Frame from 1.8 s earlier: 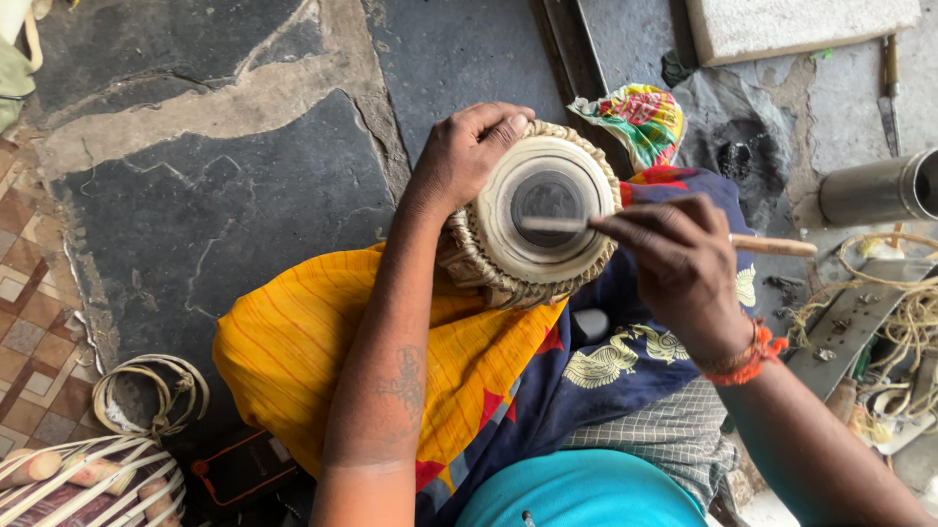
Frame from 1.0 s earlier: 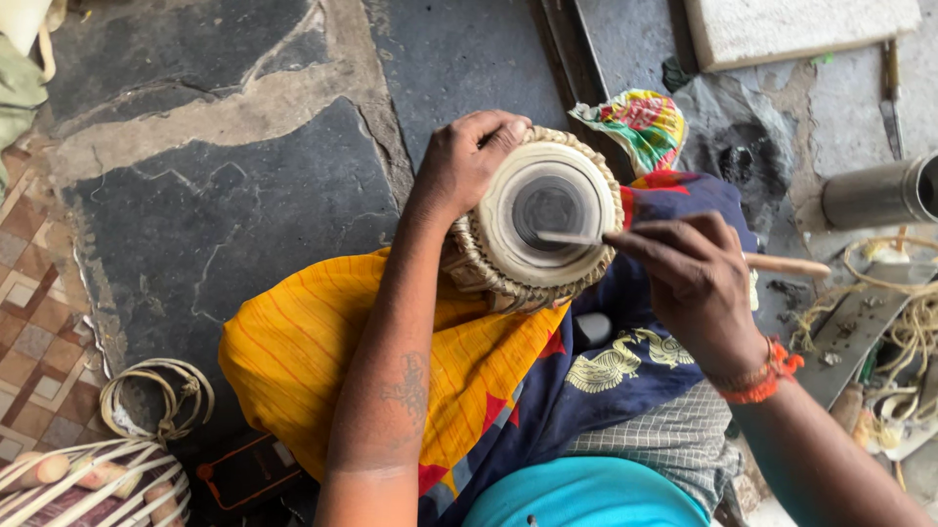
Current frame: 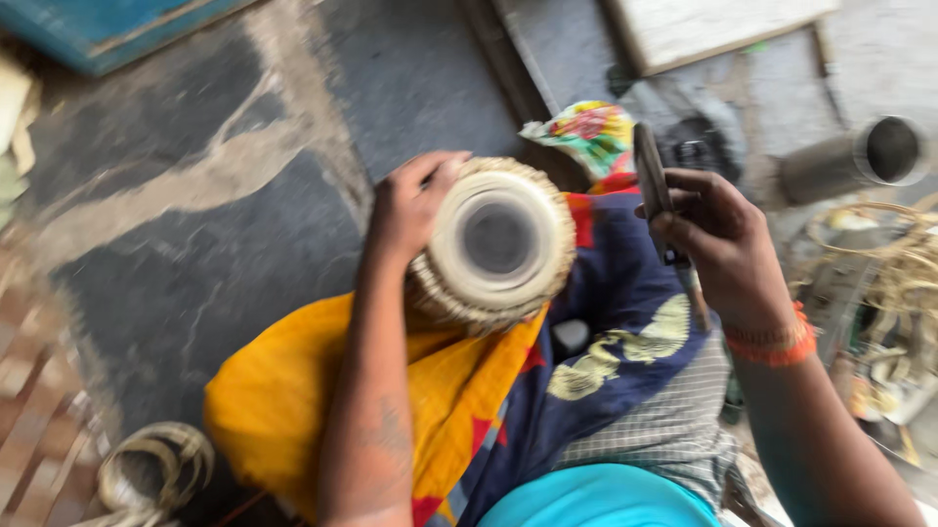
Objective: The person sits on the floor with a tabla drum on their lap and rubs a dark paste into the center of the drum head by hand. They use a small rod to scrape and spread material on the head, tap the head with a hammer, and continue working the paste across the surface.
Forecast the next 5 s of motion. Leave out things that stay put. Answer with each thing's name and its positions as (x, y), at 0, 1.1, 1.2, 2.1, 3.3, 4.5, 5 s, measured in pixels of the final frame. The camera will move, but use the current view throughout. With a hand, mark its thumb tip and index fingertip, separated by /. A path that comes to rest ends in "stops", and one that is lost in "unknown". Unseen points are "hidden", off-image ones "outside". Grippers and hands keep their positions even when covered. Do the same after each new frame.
small tabla drum with black center: (494, 242) (479, 253) (477, 254) (487, 257) (504, 236) stops
metal scraper with wooden handle: (670, 227) (732, 300) (720, 295) (720, 295) hidden hidden hidden
dark plastic sheet with black paste: (693, 139) (693, 139) (693, 139) (690, 144) (645, 142) stops
left hand: (455, 160)/(461, 155) (443, 171)/(445, 166) (440, 175)/(442, 170) (448, 178)/(450, 171) (462, 158)/(456, 165) (462, 158)/(470, 155) (469, 159)/(478, 149)
right hand: (665, 223)/(661, 188) (721, 211)/(714, 243) (708, 205)/(725, 222) (713, 165)/(722, 157) (493, 317)/(485, 238) (512, 301)/(503, 231) (509, 310)/(489, 244)

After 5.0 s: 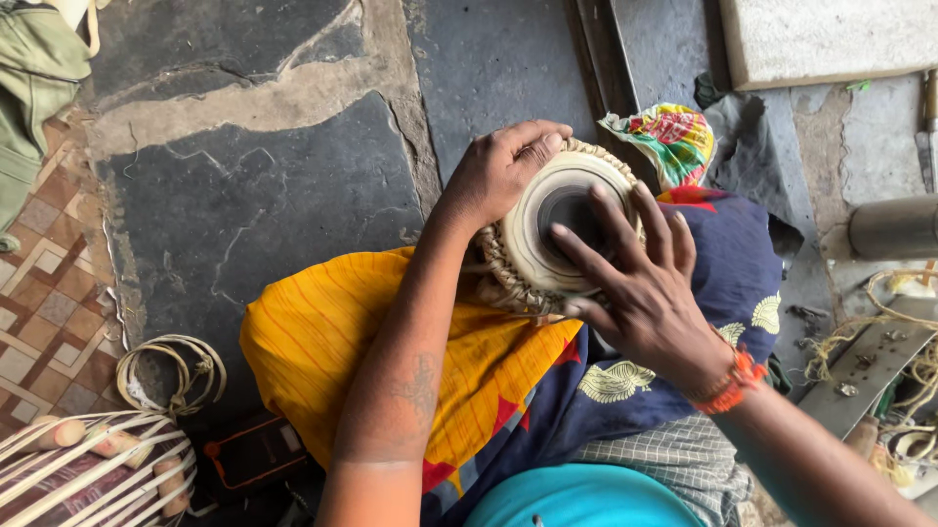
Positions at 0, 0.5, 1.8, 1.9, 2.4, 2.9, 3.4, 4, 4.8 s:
left hand: (554, 137)/(563, 129) (538, 136)/(544, 134) (544, 131)/(552, 131) (532, 131)/(533, 129) (553, 138)/(557, 138) (527, 134)/(525, 135) (540, 138)/(545, 134) (544, 137)/(540, 140) (549, 143)/(552, 141)
right hand: (565, 303)/(559, 231) (568, 286)/(567, 217) (560, 295)/(561, 222) (572, 280)/(577, 210) (567, 315)/(556, 242) (566, 278)/(567, 206) (628, 249)/(660, 163) (563, 306)/(573, 229) (566, 291)/(571, 222)

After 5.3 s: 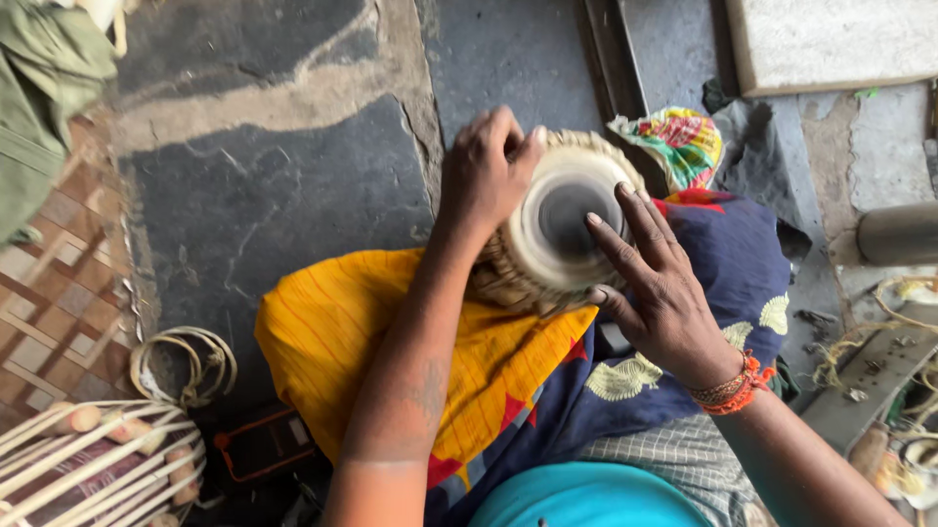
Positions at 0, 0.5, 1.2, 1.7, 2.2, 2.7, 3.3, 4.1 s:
small tabla drum with black center: (569, 221) (566, 230) (569, 229) (561, 217) (567, 227) (565, 223) (568, 228) (550, 229)
left hand: (537, 136)/(510, 144) (559, 145)/(550, 141) (564, 150)/(568, 135) (530, 140)/(516, 128) (557, 145)/(563, 134) (539, 139)/(541, 130) (564, 152)/(568, 135) (537, 142)/(541, 130)
right hand: (574, 297)/(574, 224) (584, 275)/(592, 208) (575, 288)/(569, 222) (580, 280)/(581, 211) (574, 304)/(563, 237) (570, 283)/(574, 213) (559, 307)/(551, 234) (683, 221)/(736, 164)

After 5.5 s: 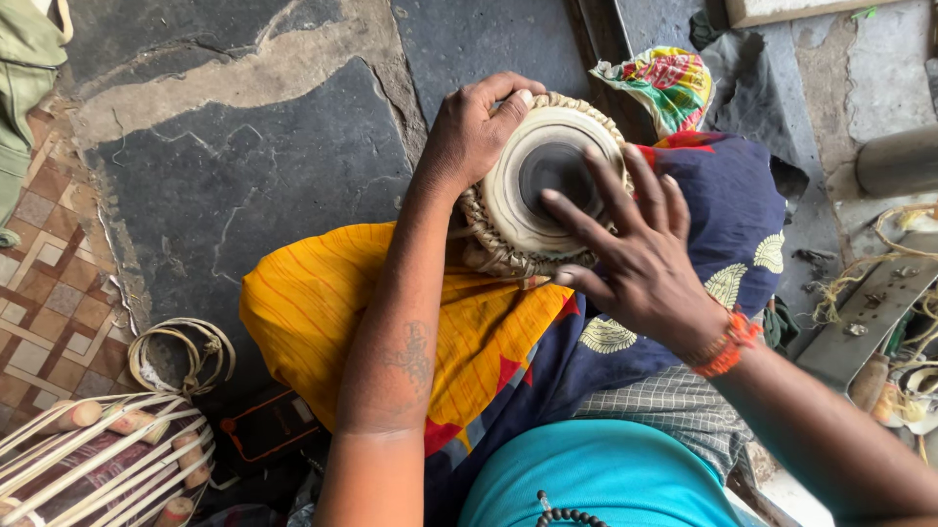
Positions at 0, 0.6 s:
left hand: (524, 92)/(537, 90) (497, 80)/(478, 86)
right hand: (551, 261)/(545, 188) (579, 197)/(588, 125)

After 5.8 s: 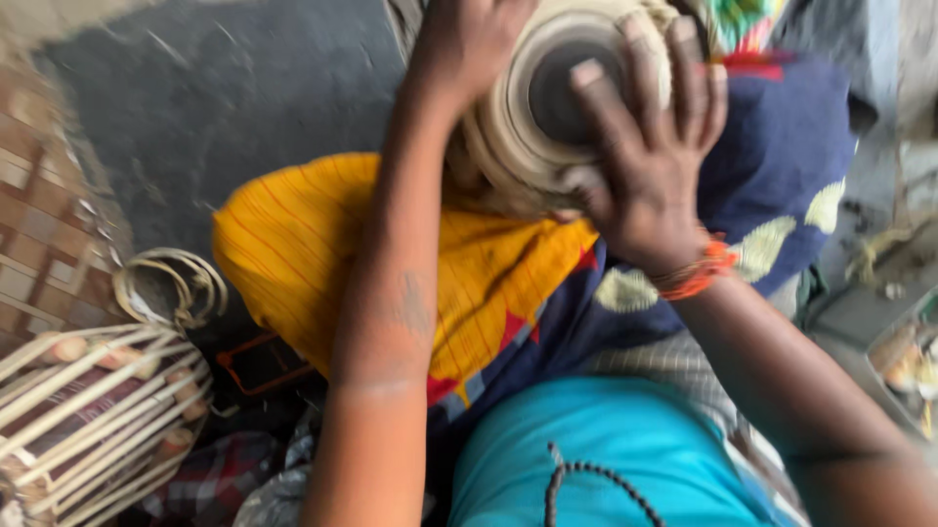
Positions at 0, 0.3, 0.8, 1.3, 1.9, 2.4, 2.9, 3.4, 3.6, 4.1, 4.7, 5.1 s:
small tabla drum with black center: hidden (578, 108) (574, 110) (575, 86) (581, 93) (581, 98) (575, 102) (573, 108) (564, 99) (572, 103) (561, 122) (554, 123)
right hand: (580, 164)/(600, 63) (638, 102)/(653, 11) (584, 194)/(588, 103) (609, 163)/(609, 76) (590, 173)/(592, 83) (577, 174)/(588, 83) (579, 186)/(584, 100) (578, 200)/(596, 107) (565, 188)/(572, 104) (542, 219)/(589, 99) (468, 105)/outside (616, 22)/outside

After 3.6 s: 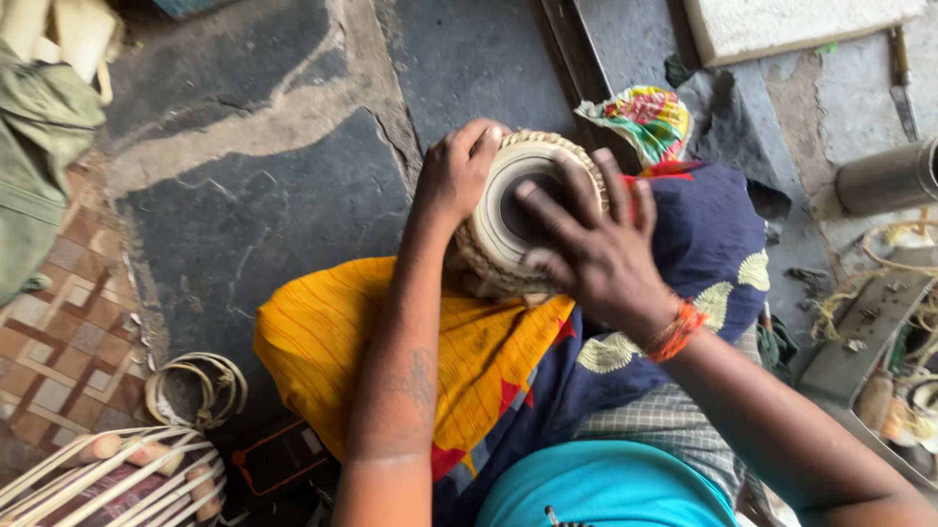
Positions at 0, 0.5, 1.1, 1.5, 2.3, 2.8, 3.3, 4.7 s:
dark green rag: (774, 347) (774, 347) (774, 347) (774, 347) (774, 347) (774, 347) (774, 347) (798, 267)
left hand: (497, 130)/(497, 131) (496, 140)/(510, 129) (484, 141)/(505, 135) (473, 150)/(493, 147) (562, 258)/(577, 185) (518, 205)/(528, 135) (509, 196)/(512, 158) (561, 178)/(528, 108)
right hand: (539, 278)/(535, 215) (523, 303)/(546, 211) (457, 221)/(414, 155) (563, 157)/(557, 102) (897, 176)/(910, 173) outside outside (766, 252)/(775, 244)

